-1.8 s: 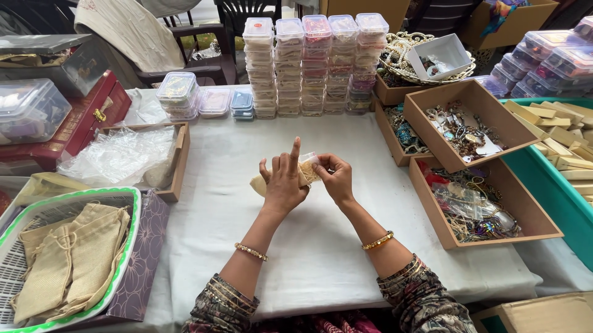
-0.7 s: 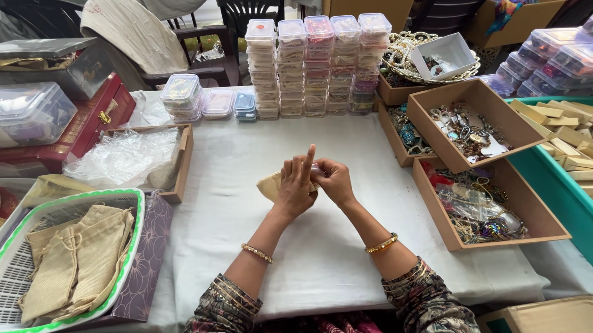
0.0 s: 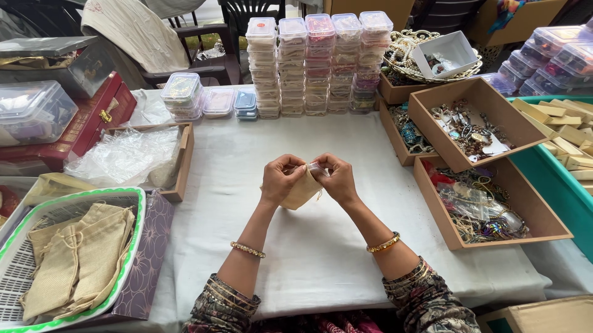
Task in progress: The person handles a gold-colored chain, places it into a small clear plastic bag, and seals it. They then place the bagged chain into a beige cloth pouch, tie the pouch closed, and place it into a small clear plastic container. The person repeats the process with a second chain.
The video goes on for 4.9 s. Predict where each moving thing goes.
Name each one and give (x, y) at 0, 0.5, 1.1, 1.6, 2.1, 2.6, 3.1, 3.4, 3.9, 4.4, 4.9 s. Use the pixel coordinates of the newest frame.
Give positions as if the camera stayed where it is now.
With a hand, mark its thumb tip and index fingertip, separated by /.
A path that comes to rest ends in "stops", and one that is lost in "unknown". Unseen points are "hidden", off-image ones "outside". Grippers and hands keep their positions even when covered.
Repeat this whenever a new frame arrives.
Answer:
beige cloth drawstring pouch: (299, 189) (295, 178) (299, 182) (295, 184) (297, 194) (296, 194) (301, 194) (301, 178) (316, 165) (318, 173) (319, 161)
small clear plastic bag with gold chain: (312, 167) (305, 163) (305, 167) (304, 161) (297, 166) (297, 169) hidden hidden hidden hidden hidden
left hand: (303, 167)/(304, 165) (295, 157)/(294, 155) (302, 161)/(307, 154) (294, 158)/(293, 145) (302, 188)/(305, 144) (302, 196)/(305, 144) (305, 192)/(302, 142) (298, 170)/(296, 162) (278, 152)/(284, 148) (272, 153)/(283, 155) (290, 167)/(293, 143)
right hand: (313, 170)/(313, 166) (307, 168)/(310, 159) (308, 168)/(311, 168) (304, 175)/(306, 159) (306, 175)/(308, 159) (301, 184)/(305, 169) (302, 191)/(300, 173) (310, 172)/(312, 162) (320, 155)/(323, 155) (321, 152)/(325, 150) (326, 153)/(321, 148)

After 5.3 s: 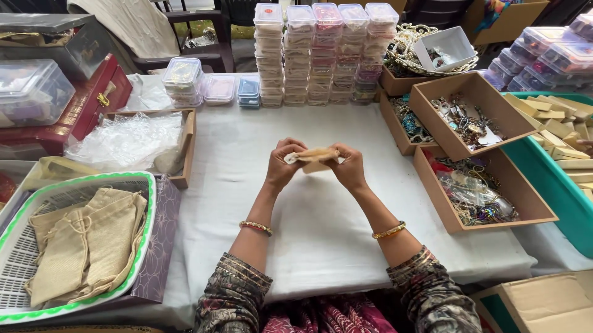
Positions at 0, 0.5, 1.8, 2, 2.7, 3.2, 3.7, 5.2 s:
beige cloth drawstring pouch: (316, 159) (385, 137) (311, 169) (311, 167) (312, 159) (312, 162) (310, 158) (312, 156)
left hand: (311, 160)/(308, 154) (291, 146)/(295, 141) (305, 166)/(298, 162) (304, 166)/(291, 147) (308, 162)/(306, 147) (308, 170)/(312, 155) (312, 163)/(302, 141) (301, 163)/(310, 147)
right hand: (319, 160)/(321, 155) (353, 138)/(348, 139) (316, 166)/(322, 158) (315, 167)/(324, 150) (315, 165)/(319, 144) (315, 165)/(321, 156) (320, 164)/(319, 161) (318, 163)/(316, 153)

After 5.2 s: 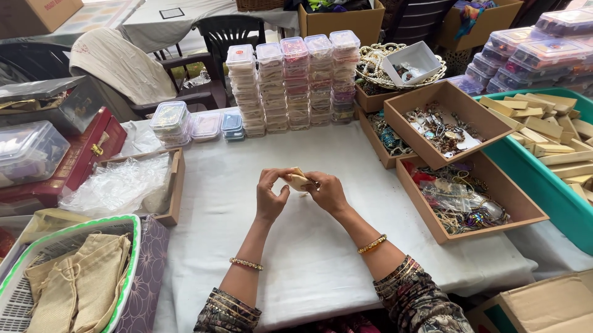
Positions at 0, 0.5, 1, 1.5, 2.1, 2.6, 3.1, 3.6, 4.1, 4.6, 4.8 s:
beige cloth drawstring pouch: (297, 179) (297, 176) (296, 178) (294, 178) (311, 165) (304, 180) (304, 189) (310, 193) (296, 183) (303, 178) (306, 173)
left hand: (286, 187)/(293, 171) (296, 185)/(294, 175) (296, 191)/(291, 179) (296, 188)/(290, 177) (305, 191)/(305, 184) (295, 183)/(300, 180) (299, 185)/(308, 176) (309, 191)/(306, 177) (289, 175)/(282, 176) (285, 170)/(272, 162) (277, 167)/(277, 170)
right hand: (305, 185)/(302, 175) (305, 184)/(303, 175) (306, 183)/(302, 175) (305, 184)/(303, 176) (313, 171)/(311, 162) (306, 186)/(299, 175) (302, 192)/(298, 176) (304, 184)/(302, 172) (296, 199)/(294, 167) (312, 170)/(310, 171) (314, 168)/(314, 169)

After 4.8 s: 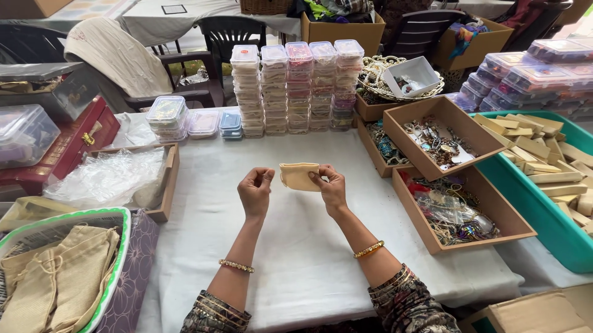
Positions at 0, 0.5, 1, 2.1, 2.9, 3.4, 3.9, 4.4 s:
beige cloth drawstring pouch: (301, 177) (300, 182) (301, 187) (306, 205) (306, 186) (301, 178) (290, 185) (293, 185)
left hand: (273, 169)/(272, 172) (277, 179)/(279, 175) (294, 186)/(293, 177) (299, 202)/(294, 182) (296, 195)/(293, 191) (295, 189)/(295, 185) (291, 179)/(287, 172) (289, 178)/(288, 177)
right hand: (309, 172)/(309, 173) (308, 175)/(307, 173) (312, 183)/(307, 175) (318, 203)/(317, 198) (314, 185)/(318, 172) (306, 182)/(300, 176) (297, 191)/(292, 177) (294, 192)/(292, 181)

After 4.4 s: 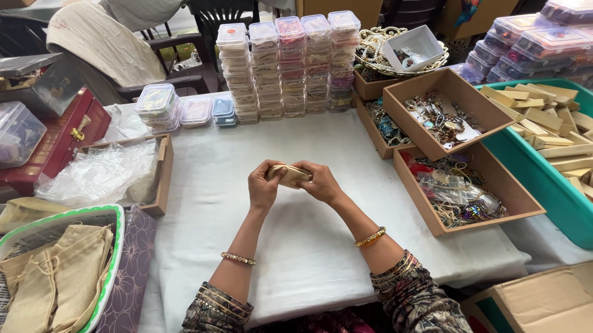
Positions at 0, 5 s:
beige cloth drawstring pouch: (290, 175) (300, 183)
left hand: (285, 167)/(284, 166) (104, 173)/(109, 162)
right hand: (291, 182)/(289, 170) (305, 188)/(301, 180)

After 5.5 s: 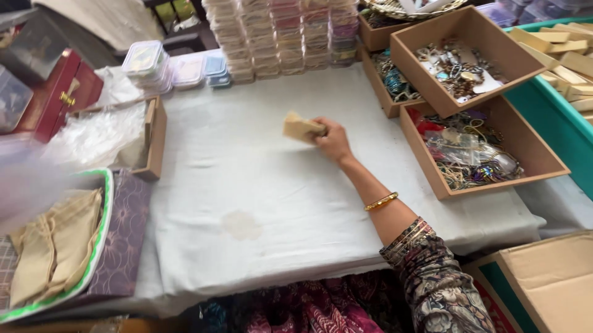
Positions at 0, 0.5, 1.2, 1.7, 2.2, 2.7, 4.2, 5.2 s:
beige cloth drawstring pouch: (303, 129) (322, 120) (315, 117) (322, 111) (312, 125) (304, 161) stops
small clear plastic container with red sticker: (28, 180) (280, 158) (291, 144) (299, 144) (310, 165) (301, 152) (307, 162) (307, 159)
left hand: (81, 194)/(87, 184) (280, 147)/(275, 126) (288, 147)/(294, 128) (288, 143)/(290, 133) (287, 150)/(277, 120) (280, 137)/(275, 122) (296, 187)/(300, 162) (298, 178)/(300, 138)
right hand: (309, 138)/(306, 126) (324, 122)/(326, 117) (327, 116)/(317, 109) (335, 111)/(320, 101) (326, 123)/(321, 117) (315, 153)/(313, 147) (324, 181)/(314, 150) (326, 175)/(312, 142)

